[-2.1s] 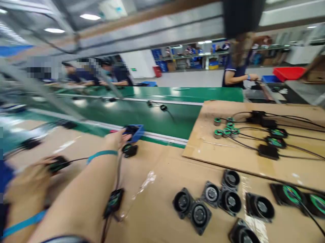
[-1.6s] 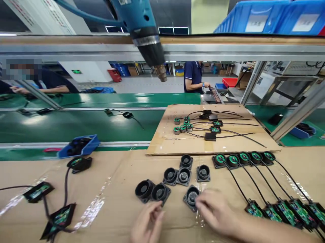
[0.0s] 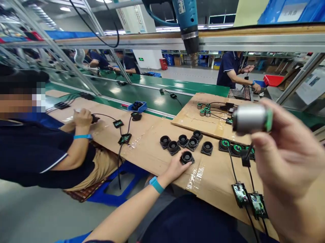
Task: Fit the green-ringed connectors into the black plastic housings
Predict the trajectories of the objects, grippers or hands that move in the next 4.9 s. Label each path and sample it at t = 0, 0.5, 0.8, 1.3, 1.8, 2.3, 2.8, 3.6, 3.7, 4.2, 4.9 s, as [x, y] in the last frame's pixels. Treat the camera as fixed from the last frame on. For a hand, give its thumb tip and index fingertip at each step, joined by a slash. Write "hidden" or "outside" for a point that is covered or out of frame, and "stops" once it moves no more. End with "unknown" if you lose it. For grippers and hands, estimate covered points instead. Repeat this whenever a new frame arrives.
black plastic housing: [187, 159] [182, 159] [182, 160] [182, 163] [181, 165] [181, 166] [183, 161] [183, 168] [182, 167] [138, 134] [138, 118]
green-ringed connector with cable and circuit box: [252, 119] [197, 162] [195, 162] [200, 159] [183, 163] [185, 164] [187, 160] [185, 164] [185, 165] [135, 132] [134, 115]
left hand: [191, 162]/[188, 151] [185, 165]/[178, 149] [185, 166]/[181, 151] [184, 167]/[182, 156] [181, 168]/[181, 156] [180, 168]/[183, 157] [164, 173]/[171, 152] [186, 174]/[181, 155] [183, 169]/[182, 157] [141, 133]/[135, 127] [144, 123]/[146, 117]
right hand: [247, 135]/[261, 103] [192, 167]/[198, 156] [190, 166]/[196, 156] [195, 162]/[200, 153] [180, 167]/[179, 156] [178, 169]/[180, 159] [180, 163]/[182, 156] [201, 179]/[202, 164] [220, 184]/[214, 171] [166, 191]/[169, 172] [183, 174]/[181, 171]

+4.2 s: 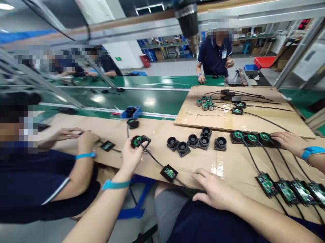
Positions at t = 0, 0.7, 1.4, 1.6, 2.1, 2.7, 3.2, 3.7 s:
black plastic housing: [141, 142] [136, 125] [141, 130] stops
black plastic housing: [172, 143] [172, 143] [179, 165] [179, 163] [181, 163] [197, 161] [196, 163] [195, 167]
green-ringed connector with cable and circuit box: [137, 141] [130, 122] [139, 127] stops
green-ringed connector with cable and circuit box: hidden hidden [201, 101] [201, 101] [226, 76] [217, 148] [201, 163] [196, 166]
left hand: [145, 141]/[136, 136] [145, 130]/[145, 122] [182, 165]/[177, 159] [183, 163]/[176, 157] [184, 165]/[177, 156] [202, 164]/[195, 155] [198, 166]/[197, 155] [195, 169]/[197, 157]
right hand: [193, 199]/[190, 178] [202, 175]/[200, 172] [204, 110]/[204, 100] [205, 109]/[203, 102] [228, 82]/[237, 72] [221, 149]/[224, 134] [202, 165]/[204, 154] [197, 170]/[197, 158]

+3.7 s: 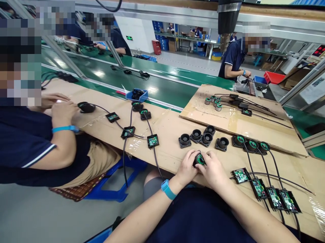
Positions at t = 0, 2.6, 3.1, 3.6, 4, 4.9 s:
black plastic housing: [197, 161] hidden [323, 166] [288, 162] stops
green-ringed connector with cable and circuit box: [200, 159] hidden outside [293, 159] stops
left hand: [195, 163]/[200, 152] [197, 160]/[193, 152] [198, 159]/[196, 155] [223, 156]/[225, 143] [219, 152]/[221, 150] [222, 154]/[220, 138]

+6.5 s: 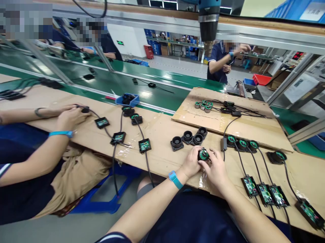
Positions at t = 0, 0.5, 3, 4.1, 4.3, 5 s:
black plastic housing: [202, 156] [204, 157] hidden hidden [301, 164] [301, 164]
black plastic housing: [198, 140] [198, 140] [198, 142] [198, 141] [199, 143] [197, 156]
green-ringed connector with cable and circuit box: [204, 155] [195, 157] hidden [303, 160] stops
green-ringed connector with cable and circuit box: hidden hidden hidden [227, 84] [248, 85] [203, 154]
left hand: [205, 159]/[204, 150] [212, 172]/[206, 149] [200, 146]/[200, 141] [201, 144]/[197, 134] [201, 146]/[198, 133] [200, 161]/[200, 151]

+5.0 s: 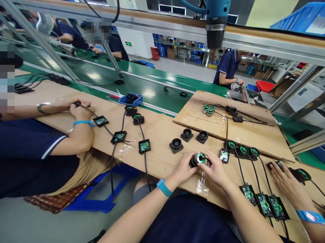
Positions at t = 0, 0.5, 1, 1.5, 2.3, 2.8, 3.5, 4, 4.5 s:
black plastic housing: [194, 161] [193, 161] [193, 161] [192, 162] [207, 153] outside [296, 168] [271, 159] [279, 165]
black plastic housing: [203, 136] [203, 136] [203, 136] [203, 136] [203, 136] [203, 136] [200, 142] [196, 151] [197, 149]
green-ringed connector with cable and circuit box: [201, 159] [196, 159] [196, 159] [193, 159] [212, 152] outside [299, 167] [274, 157] [283, 163]
left hand: [197, 166]/[198, 155] [197, 167]/[199, 154] [200, 166]/[199, 155] [196, 165]/[197, 154] [189, 156]/[185, 148] [195, 160]/[192, 154] [203, 146]/[202, 147] [200, 152]/[197, 141] [199, 153]/[198, 144]
right hand: [199, 163]/[199, 153] [198, 166]/[196, 154] [205, 163]/[206, 168] [197, 167]/[199, 159] [199, 160]/[201, 153] [295, 144]/[305, 133] [285, 166]/[288, 162] [261, 146]/[266, 147] [206, 114]/[211, 113]

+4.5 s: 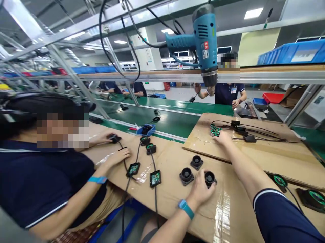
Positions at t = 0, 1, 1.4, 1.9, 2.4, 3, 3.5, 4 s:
black plastic housing: [209, 179] [207, 182] [206, 182] [206, 184] [207, 186] [204, 181] [199, 190] [202, 194]
green-ringed connector with cable and circuit box: [216, 134] [215, 178] [215, 179] [211, 183] [210, 184] [208, 180] [202, 189] [205, 191]
left hand: [211, 184]/[208, 173] [210, 189]/[205, 171] [211, 186]/[207, 175] [208, 186]/[207, 177] [209, 186]/[208, 178] [193, 187]/[196, 173] [188, 182]/[191, 173] [201, 187]/[200, 178]
right hand: [213, 137]/[219, 135] [213, 182]/[215, 171] [213, 183]/[216, 172] [208, 188]/[211, 178] [205, 188]/[211, 182] [203, 186]/[204, 175] [199, 195]/[198, 187] [230, 185]/[223, 170]

